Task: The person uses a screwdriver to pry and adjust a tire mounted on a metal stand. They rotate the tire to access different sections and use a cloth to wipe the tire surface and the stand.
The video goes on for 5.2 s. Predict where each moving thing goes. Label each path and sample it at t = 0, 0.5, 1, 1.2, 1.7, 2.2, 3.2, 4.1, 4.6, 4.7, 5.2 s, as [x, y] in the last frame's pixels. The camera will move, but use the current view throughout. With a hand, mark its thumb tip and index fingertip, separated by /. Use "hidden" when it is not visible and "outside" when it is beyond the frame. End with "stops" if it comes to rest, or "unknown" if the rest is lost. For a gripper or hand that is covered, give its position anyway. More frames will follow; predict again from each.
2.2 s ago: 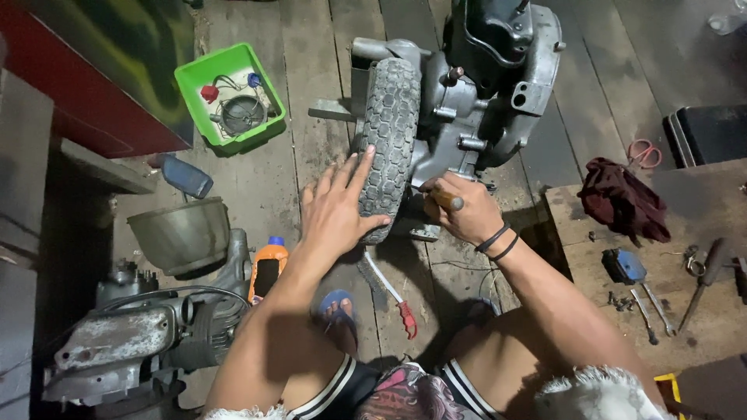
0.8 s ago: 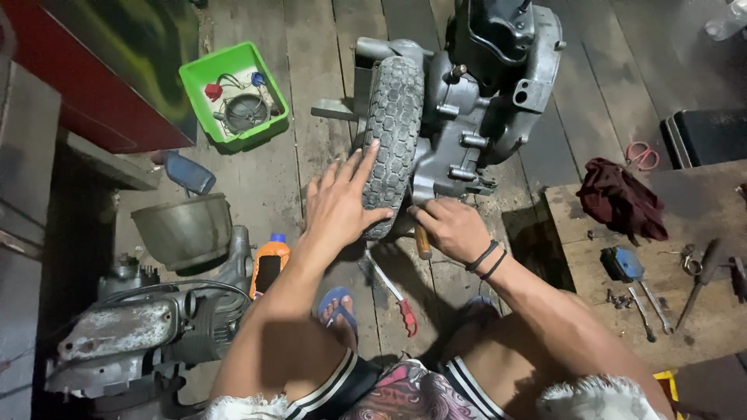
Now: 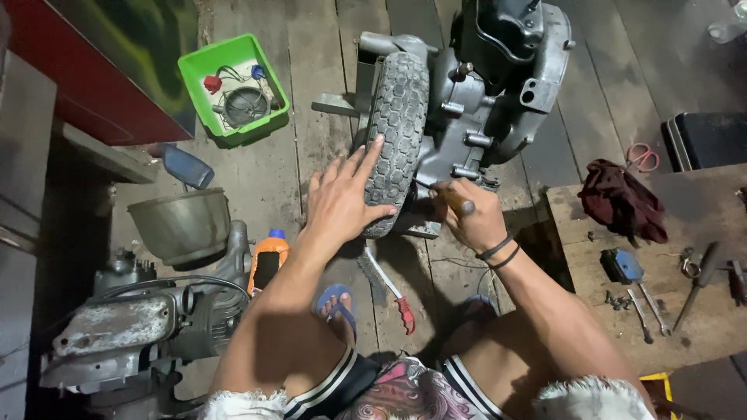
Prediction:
screwdriver with amber handle: [448, 198] [444, 182] [450, 184] [443, 188] [445, 188] [445, 192] [439, 195] [448, 183] [443, 176] [444, 168] [441, 163]
right hand: [436, 195]/[441, 198] [423, 181]/[438, 185] [431, 182]/[432, 184] [427, 187]/[432, 189] [429, 186]/[434, 190] [429, 192]/[432, 190] [427, 192]/[427, 192] [429, 189]/[436, 191] [436, 196]/[437, 187] [434, 190]/[445, 192] [432, 180]/[447, 188]

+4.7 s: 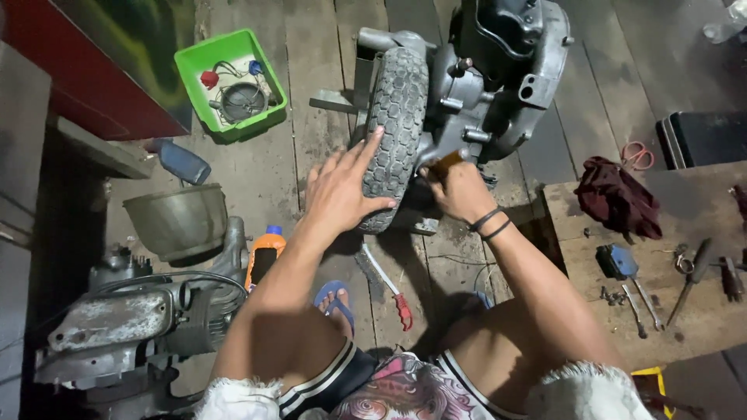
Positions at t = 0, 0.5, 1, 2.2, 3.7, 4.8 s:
screwdriver with amber handle: [444, 163] [440, 157] [458, 169] [427, 151] [432, 140] [440, 131]
right hand: [433, 185]/[444, 187] [431, 175]/[447, 183] [436, 170]/[445, 183] [417, 171]/[430, 180] [420, 160]/[428, 164] [425, 151]/[436, 161]

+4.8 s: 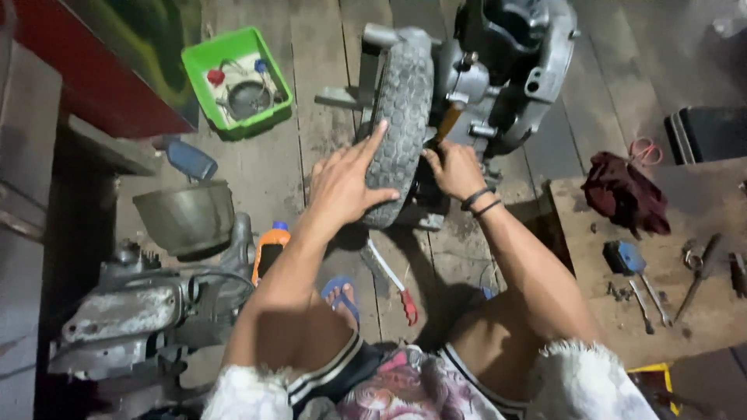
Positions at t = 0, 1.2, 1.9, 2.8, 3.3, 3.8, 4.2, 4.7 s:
screwdriver with amber handle: [444, 131] [470, 263] [446, 261] [463, 265] [467, 264] [449, 254] [438, 261] [440, 269]
left hand: [396, 194]/[382, 123] [410, 187]/[389, 119] [411, 171]/[384, 111] [410, 170]/[384, 111] stops
right hand: [429, 151]/[439, 160] [465, 256]/[469, 268] [442, 256]/[442, 252] [468, 255]/[460, 252] [469, 257]/[460, 255] [445, 245]/[448, 248] [434, 255]/[437, 246] [435, 262]/[441, 261]

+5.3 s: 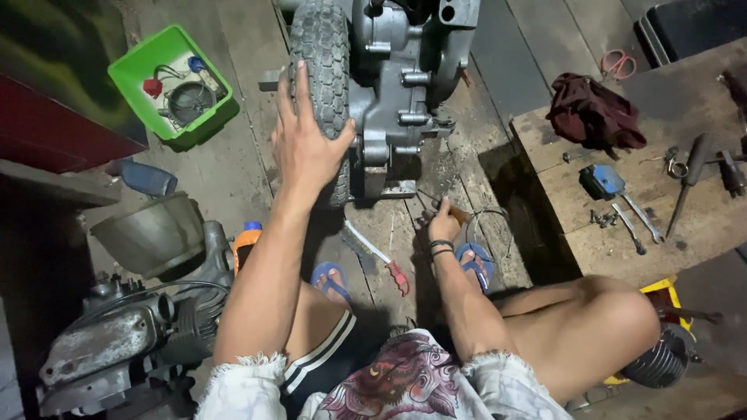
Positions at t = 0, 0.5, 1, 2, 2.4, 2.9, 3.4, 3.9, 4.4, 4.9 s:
screwdriver with amber handle: [447, 208] [450, 197] [464, 208] [443, 208] [487, 198] [544, 178] [534, 158] [500, 148] [498, 147] [489, 146]
left hand: [353, 123]/[300, 65] [347, 118]/[299, 60] [347, 120]/[298, 61] [346, 118]/[297, 57] [350, 114]/[299, 52] [346, 111]/[295, 47] [352, 112]/[302, 45] stops
right hand: [449, 199]/[441, 218] [449, 187]/[444, 205] [472, 201]/[454, 199] [443, 203]/[441, 220] [476, 181]/[474, 186] [527, 177]/[535, 169] [524, 168]/[519, 140] [510, 158]/[512, 167] [511, 160]/[518, 168] [501, 159]/[498, 160]

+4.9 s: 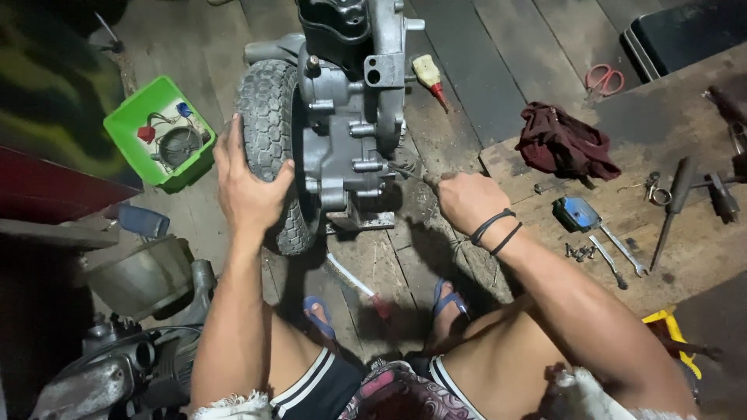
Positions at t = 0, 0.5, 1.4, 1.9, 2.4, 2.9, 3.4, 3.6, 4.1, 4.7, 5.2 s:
screwdriver with amber handle: [441, 182] [445, 178] [449, 185] [456, 168] [455, 179] [458, 165] [461, 183] [460, 177] [462, 153] [462, 165] [437, 201]
right hand: [452, 195]/[453, 195] [455, 188]/[446, 186] [455, 196]/[454, 196] [455, 168]/[465, 182] [447, 186]/[443, 179] [452, 171]/[449, 160] [452, 189]/[450, 186] [451, 178]/[447, 179] [447, 156]/[442, 160] [456, 175]/[459, 166] [435, 204]/[442, 204]

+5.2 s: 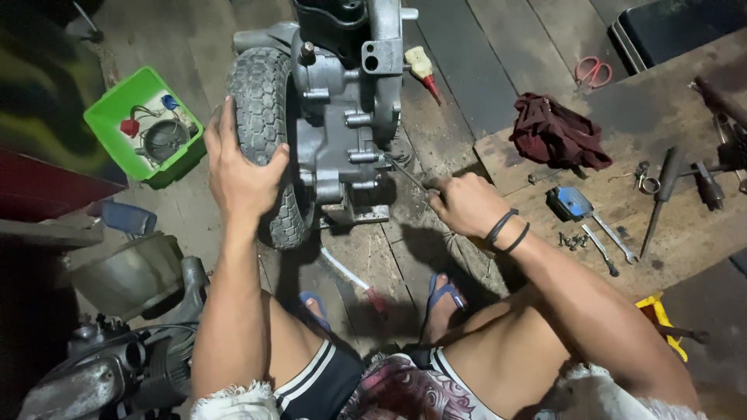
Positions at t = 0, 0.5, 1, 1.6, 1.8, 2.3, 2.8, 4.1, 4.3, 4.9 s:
screwdriver with amber handle: [434, 192] [425, 195] [432, 186] [431, 184] [432, 185] [458, 167] [456, 154] [462, 145] [464, 143] [449, 167]
right hand: [433, 196]/[440, 195] [419, 198]/[429, 199] [427, 184]/[422, 181] [424, 181]/[423, 181] [426, 184]/[426, 184] [444, 169]/[442, 167] [442, 161]/[436, 152] [441, 148]/[454, 151] [442, 150]/[454, 154] [441, 168]/[438, 163]

